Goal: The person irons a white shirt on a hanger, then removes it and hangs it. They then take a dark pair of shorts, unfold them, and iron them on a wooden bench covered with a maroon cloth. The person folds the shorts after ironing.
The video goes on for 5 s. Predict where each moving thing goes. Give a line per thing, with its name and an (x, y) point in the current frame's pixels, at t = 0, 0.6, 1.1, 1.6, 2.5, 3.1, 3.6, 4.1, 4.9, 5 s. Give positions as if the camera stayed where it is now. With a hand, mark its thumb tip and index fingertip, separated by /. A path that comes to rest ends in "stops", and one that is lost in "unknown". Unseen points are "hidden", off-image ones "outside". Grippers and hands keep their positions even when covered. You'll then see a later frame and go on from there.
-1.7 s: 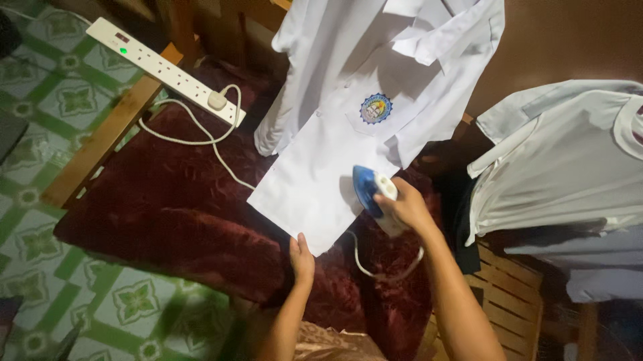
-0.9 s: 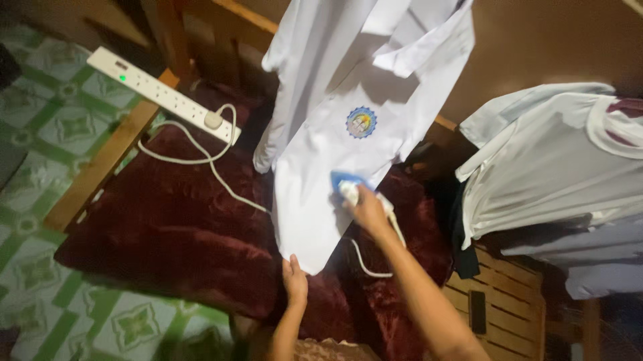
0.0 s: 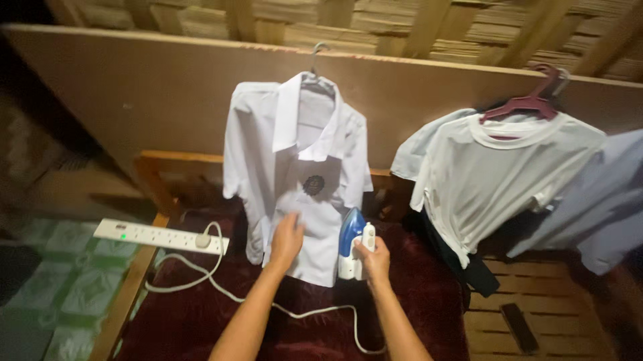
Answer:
blue and white iron: (355, 244) (365, 200) (352, 150) (348, 152) (348, 165) (352, 160) (342, 161) (366, 182) (337, 157) (328, 159)
white collared shirt on a grey hanger: (298, 180) (297, 174) (300, 171) (300, 170) (297, 169) (296, 168) (295, 169) (295, 175) (300, 169) (298, 167)
left hand: (301, 228)/(297, 217) (317, 148)/(317, 140) (306, 143)/(308, 141) (305, 142)/(307, 143) (302, 137)/(300, 146) (300, 135)/(297, 143) (301, 135)/(298, 145) (305, 150)/(300, 149) (302, 141)/(299, 144) (302, 139)/(299, 143)
right hand: (356, 242)/(360, 240) (369, 200)/(373, 199) (355, 149)/(360, 146) (351, 154)/(357, 148) (342, 181)/(350, 172) (352, 184)/(352, 170) (340, 182)/(340, 166) (372, 191)/(377, 181) (350, 162)/(354, 155) (341, 162)/(346, 159)

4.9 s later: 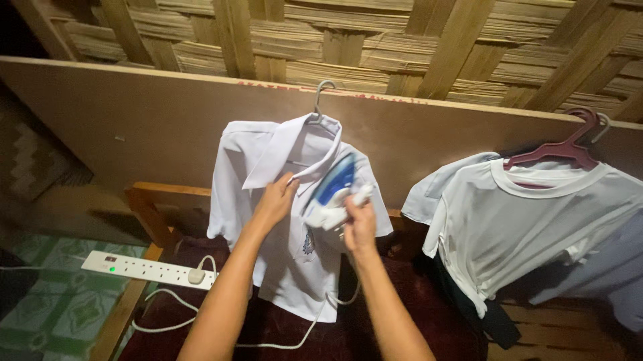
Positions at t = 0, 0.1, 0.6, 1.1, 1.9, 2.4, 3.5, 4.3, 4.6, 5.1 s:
blue and white iron: (336, 195) (326, 197) (327, 199) (345, 213) (367, 228) (364, 220) (384, 198) (354, 202) (331, 201) (351, 192)
left hand: (296, 182)/(294, 184) (296, 181)/(294, 183) (298, 186)/(296, 186) (300, 201)/(299, 194) (280, 327)/(279, 321) (358, 279)/(386, 282) (365, 217)/(373, 221) (301, 170)/(301, 178) (293, 172)/(293, 186) (288, 212)/(288, 195)
right hand: (349, 200)/(354, 192) (340, 201)/(344, 197) (337, 203)/(342, 194) (335, 224)/(352, 213) (379, 226)/(377, 225) (369, 220)/(375, 212) (383, 213)/(386, 208) (354, 218)/(359, 209) (333, 218)/(338, 207) (335, 220)/(340, 205)

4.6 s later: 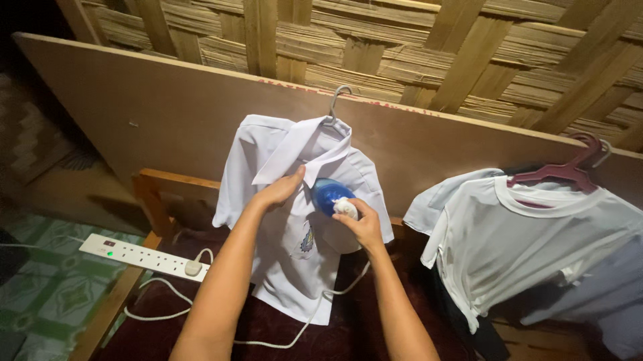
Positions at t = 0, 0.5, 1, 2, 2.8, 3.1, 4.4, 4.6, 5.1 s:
blue and white iron: (336, 201) (350, 193) (340, 202) (379, 283) (391, 309) (346, 290) (60, 298) (62, 298) (73, 295)
white collared shirt on a grey hanger: (299, 216) (296, 218) (293, 222) (309, 212) (253, 236) (195, 326) outside outside outside
left hand: (300, 171)/(298, 185) (293, 208)/(293, 193) (296, 212)/(291, 198) (297, 139)/(290, 122) (141, 283)/(144, 276) outside outside outside outside
right hand: (336, 217)/(341, 207) (339, 220)/(344, 205) (342, 223)/(346, 205) (381, 278)/(392, 271) (399, 312)/(410, 311) (367, 288)/(378, 283) (141, 291)/(146, 282) (141, 294)/(146, 284) (145, 292)/(156, 277)

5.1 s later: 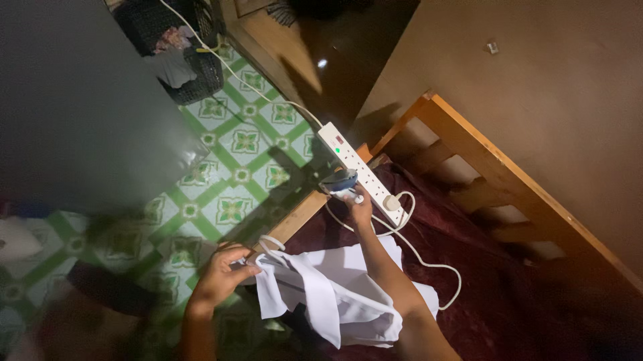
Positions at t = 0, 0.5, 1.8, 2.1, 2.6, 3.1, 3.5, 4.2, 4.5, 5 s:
blue and white iron: (342, 185) (343, 185) (393, 219) (393, 219) hidden hidden hidden hidden hidden hidden
white collared shirt on a grey hanger: (337, 296) (337, 298) outside outside outside outside outside outside outside outside
left hand: (257, 271)/(257, 263) (258, 273)/(256, 263) (500, 335)/(509, 321) outside outside outside outside outside outside outside
right hand: (345, 196)/(355, 186) (342, 198)/(358, 186) outside/(559, 360) outside outside outside outside outside outside outside

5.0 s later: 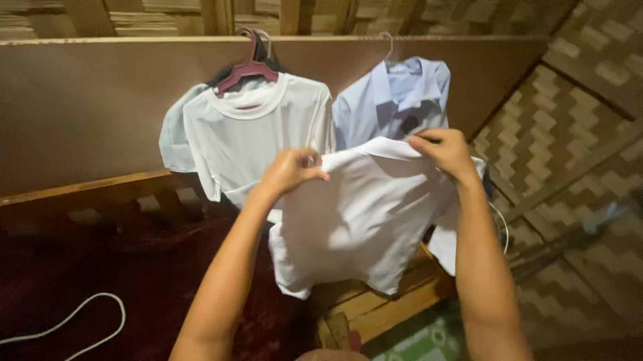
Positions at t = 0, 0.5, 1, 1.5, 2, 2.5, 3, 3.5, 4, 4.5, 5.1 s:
white collared shirt on a grey hanger: (367, 213) (415, 169) (404, 125) (390, 120) stops
white T-shirt on a maroon hanger: (256, 135) (256, 135) (256, 135) (256, 135) (256, 135) (256, 135) (256, 135) (265, 148) (253, 155) (242, 149) (251, 127)
dark shorts with white pockets on a hanger: (303, 238) (303, 238) (303, 238) (303, 238) (303, 238) (303, 238) (303, 238) (303, 238) (303, 238) (303, 238) (266, 204)
left hand: (328, 178)/(315, 167) (331, 190)/(329, 171) (311, 204)/(304, 196) (317, 206)/(311, 201) (317, 210)/(311, 204) (317, 215)/(311, 210) (306, 235)/(304, 230) (203, 272)/(206, 268) (164, 234)/(169, 234) (214, 143)/(207, 129) (219, 75)/(215, 62)
right hand: (411, 141)/(413, 140) (437, 78)/(440, 82) (402, 42)/(406, 42) (385, 47)/(391, 51) (387, 52)/(393, 46) (352, 190)/(349, 183) (312, 190)/(308, 188) (313, 105)/(332, 87) (297, 115)/(306, 101) (280, 98)/(289, 90) (287, 59)/(290, 61)

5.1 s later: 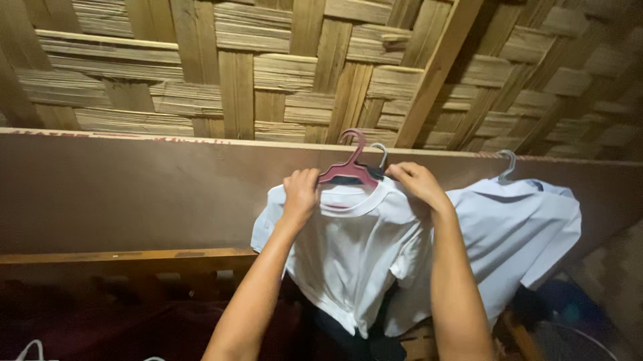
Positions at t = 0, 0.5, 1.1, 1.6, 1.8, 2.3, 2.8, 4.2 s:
white T-shirt on a maroon hanger: (347, 246) (354, 244) (374, 239) (352, 228) (355, 251) stops
dark shorts with white pockets on a hanger: (347, 331) (417, 201) (480, 335) (374, 323) (359, 327) (240, 327) (147, 325) outside
left hand: (320, 183)/(320, 173) (315, 188)/(314, 180) (343, 173)/(337, 170) (331, 205)/(320, 186) (329, 260)/(333, 253) (161, 310)/(162, 297) outside (124, 350)/(128, 339)
right hand: (391, 174)/(392, 174) (417, 168)/(422, 161) (524, 339)/(538, 336) (406, 286)/(415, 274) (377, 281)/(383, 268) (304, 319)/(335, 265) (249, 352)/(249, 353) (283, 339)/(289, 330)

